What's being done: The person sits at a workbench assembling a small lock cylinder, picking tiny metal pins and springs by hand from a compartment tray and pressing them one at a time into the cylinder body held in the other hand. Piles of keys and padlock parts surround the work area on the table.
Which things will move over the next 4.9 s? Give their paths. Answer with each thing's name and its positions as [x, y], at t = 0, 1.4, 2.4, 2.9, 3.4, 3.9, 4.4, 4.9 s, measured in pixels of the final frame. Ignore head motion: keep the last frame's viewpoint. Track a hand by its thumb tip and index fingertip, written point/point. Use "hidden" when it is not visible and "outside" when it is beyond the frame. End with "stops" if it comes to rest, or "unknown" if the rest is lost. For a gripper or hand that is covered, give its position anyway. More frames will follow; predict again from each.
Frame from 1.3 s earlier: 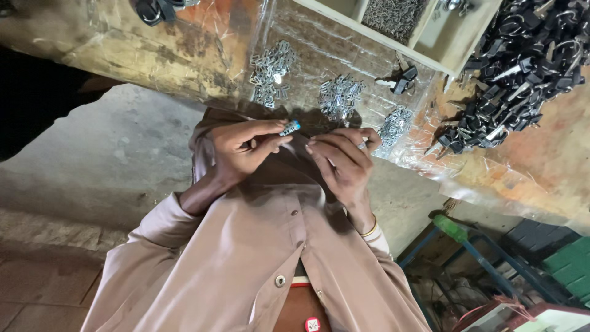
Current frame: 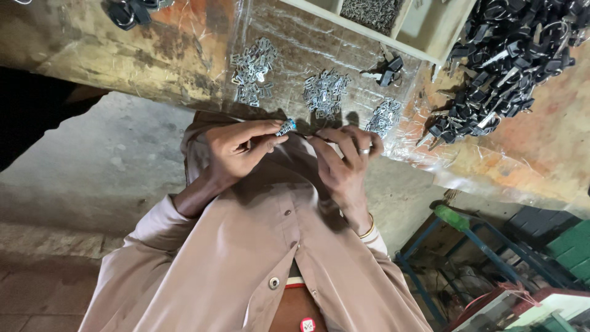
blue-tipped lock cylinder: [287, 127] [300, 130] [315, 134] [316, 152] hidden hidden hidden hidden
black-headed keys on a ring: [388, 71] [388, 71] [349, 132] [338, 148] hidden hidden hidden hidden
black-headed keys on a ring: hidden hidden hidden hidden hidden hidden [463, 109] [416, 96]
left hand: [277, 137]/[275, 124] [287, 141]/[288, 135] [308, 137]/[313, 128] [313, 157]/[310, 144] [306, 156]/[302, 142] [305, 20]/outside outside outside
right hand: [317, 143]/[312, 138] [297, 144]/[309, 128] [350, 141]/[357, 128] [335, 159]/[334, 150] outside [466, 93]/[476, 91] [471, 94]/[473, 98] [408, 89]/[420, 97]

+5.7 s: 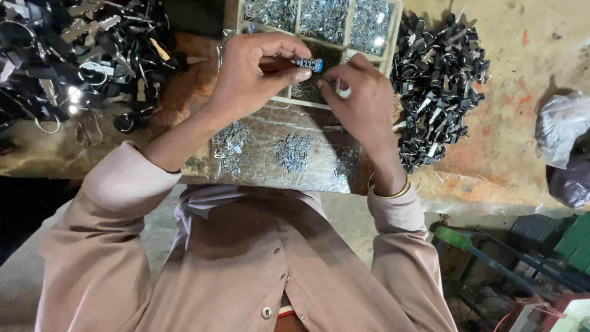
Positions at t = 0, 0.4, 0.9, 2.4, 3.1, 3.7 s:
right hand: [324, 83]/[328, 77] [330, 65]/[330, 60] [318, 72]/[317, 63] [315, 71]/[314, 60] [312, 73]/[312, 65] [315, 65]/[314, 55]

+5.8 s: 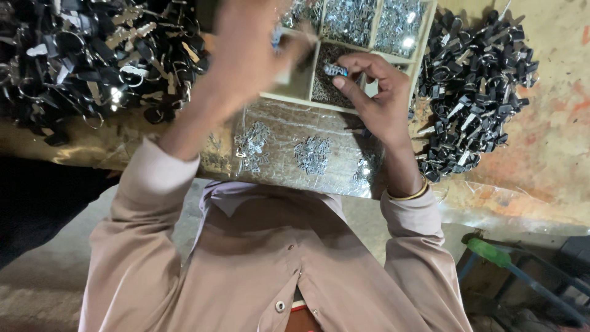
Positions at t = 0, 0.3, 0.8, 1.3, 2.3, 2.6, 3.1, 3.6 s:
left hand: [312, 39]/[303, 11] [331, 84]/[341, 61] [325, 76]/[326, 55] [324, 79]/[327, 60] [323, 77]/[319, 67] stops
right hand: [337, 81]/[344, 59] [344, 80]/[346, 69] [350, 70]/[353, 62] [346, 70]/[356, 63] [347, 70]/[350, 57] [350, 69]/[355, 62] [343, 73]/[339, 65] [345, 72]/[341, 61]

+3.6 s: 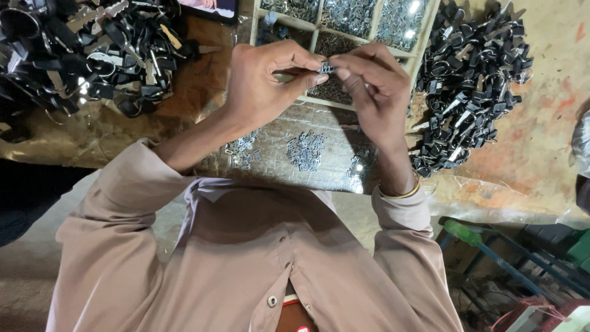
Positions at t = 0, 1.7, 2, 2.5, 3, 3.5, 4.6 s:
blue-tipped lock cylinder: [325, 67] [345, 120] [316, 184] [290, 187] [296, 182] [299, 181] [295, 181]
right hand: [344, 67]/[340, 55] [354, 126]/[361, 112] [322, 188]/[328, 177] [316, 193]/[328, 181] [324, 190]/[323, 186] [315, 189]/[314, 181] [326, 194]/[337, 177]

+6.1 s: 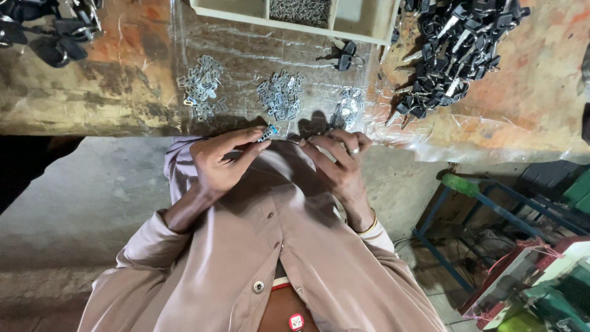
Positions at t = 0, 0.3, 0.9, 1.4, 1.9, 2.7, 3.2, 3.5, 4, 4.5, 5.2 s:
blue-tipped lock cylinder: [266, 134] [269, 132] [243, 131] [259, 131] [268, 130] [264, 133] [266, 131] [270, 131] [263, 135] [260, 134] [265, 132]
left hand: [262, 143]/[255, 130] [264, 142]/[259, 128] [240, 140]/[232, 130] [254, 140]/[246, 127] [262, 141]/[258, 128] [258, 141]/[253, 128] [261, 141]/[254, 128] [259, 141]/[257, 135] [257, 141]/[251, 131] [253, 143]/[248, 131] [260, 141]/[253, 128]
right hand: [303, 150]/[302, 142] [289, 145]/[286, 135] [258, 139]/[252, 119] [290, 132]/[293, 126] [274, 139]/[285, 128] [286, 150]/[289, 144] [272, 142]/[282, 134] [271, 142]/[281, 135] [312, 126]/[328, 104] [297, 144]/[308, 127] [296, 144]/[296, 140]

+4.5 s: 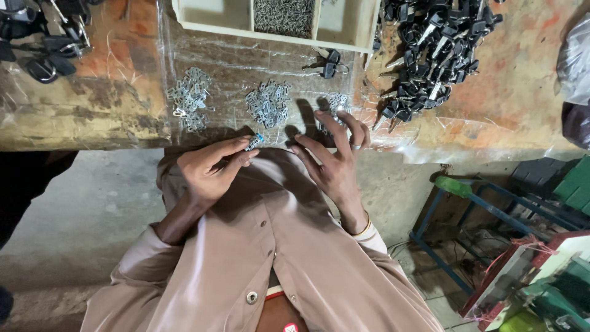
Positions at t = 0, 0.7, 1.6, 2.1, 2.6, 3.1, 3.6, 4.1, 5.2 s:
blue-tipped lock cylinder: [254, 142] [259, 140] [261, 160] [263, 144] [249, 148] hidden hidden hidden hidden
black-headed keys on a ring: [329, 63] [329, 63] [314, 110] [307, 133] [292, 147] hidden hidden hidden hidden
black-headed keys on a ring: hidden hidden hidden hidden hidden hidden hidden [383, 20] [322, 63]
left hand: [247, 152]/[242, 140] [254, 149]/[247, 136] [264, 167]/[259, 154] [258, 147]/[257, 136] [250, 152]/[245, 140] [210, 118]/[196, 99] outside outside outside
right hand: [292, 150]/[302, 133] [291, 151]/[290, 146] [310, 104]/[310, 89] [300, 140]/[301, 127] [268, 152]/[264, 141] unknown

